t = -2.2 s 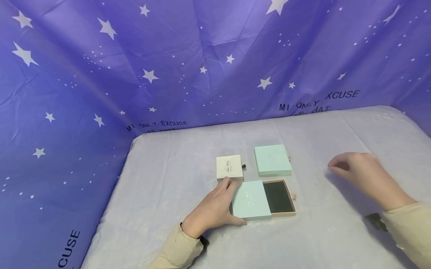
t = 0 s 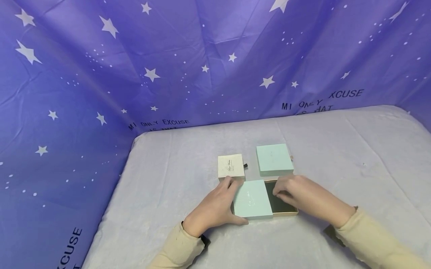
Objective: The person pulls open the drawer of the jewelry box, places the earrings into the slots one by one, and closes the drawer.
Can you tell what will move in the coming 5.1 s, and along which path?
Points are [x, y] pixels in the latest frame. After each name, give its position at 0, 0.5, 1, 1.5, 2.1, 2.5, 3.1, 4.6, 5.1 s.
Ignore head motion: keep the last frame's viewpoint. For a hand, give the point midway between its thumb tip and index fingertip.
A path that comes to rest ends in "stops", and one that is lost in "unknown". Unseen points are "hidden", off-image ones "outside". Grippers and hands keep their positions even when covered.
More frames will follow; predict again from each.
right hand: [283, 198] [283, 198] [284, 198] [286, 195] [288, 196] [287, 191] [287, 189] [284, 197] [280, 197]

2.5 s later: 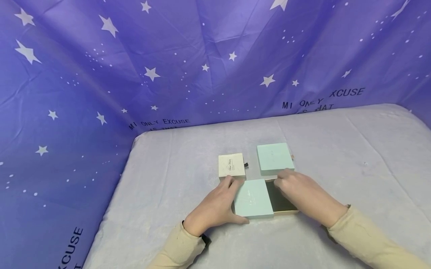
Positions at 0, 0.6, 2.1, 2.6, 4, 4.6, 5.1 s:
right hand: [288, 190] [288, 188] [285, 196] [281, 196] [320, 174] [345, 170] [356, 171]

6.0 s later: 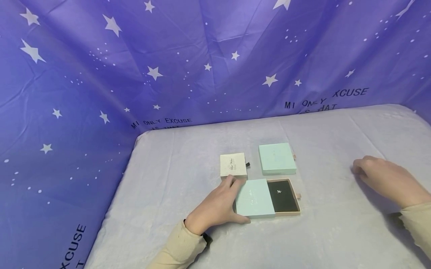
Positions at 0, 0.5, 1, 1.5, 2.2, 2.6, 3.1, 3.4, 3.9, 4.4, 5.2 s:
right hand: [364, 175] [368, 174] [371, 166] [377, 165] [376, 170] [372, 171] [357, 171] [349, 174] [337, 176] [325, 178] [301, 186]

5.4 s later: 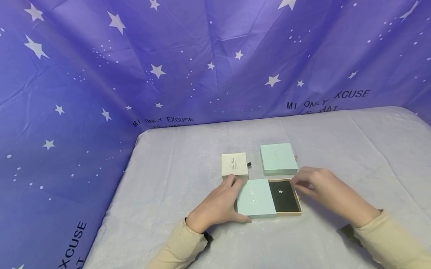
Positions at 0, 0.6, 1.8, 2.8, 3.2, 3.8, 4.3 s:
right hand: [300, 188] [289, 197] [291, 207] [290, 205] [289, 206] [287, 203] [287, 200]

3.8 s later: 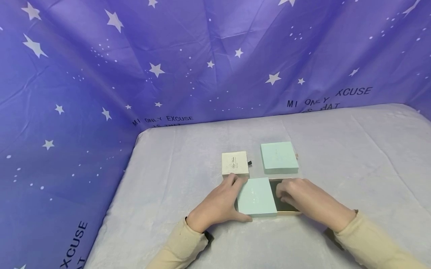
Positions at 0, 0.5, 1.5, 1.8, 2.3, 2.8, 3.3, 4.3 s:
right hand: [288, 202] [287, 199] [306, 191] [303, 194] [303, 197] [304, 199] [302, 199] [283, 200]

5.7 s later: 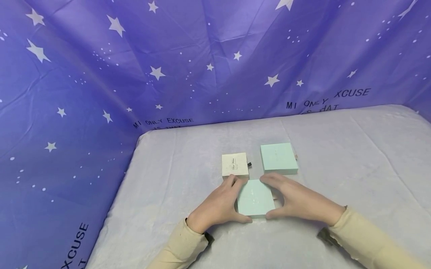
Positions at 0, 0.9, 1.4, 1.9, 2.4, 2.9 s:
mint green drawer jewelry box: [256, 198] [256, 198] [241, 196] [218, 188] [204, 178] [198, 174]
left hand: [256, 201] [255, 201] [241, 199] [218, 190] [203, 181] [199, 176]
right hand: [269, 197] [269, 198] [256, 195] [232, 189] [216, 180] [210, 175]

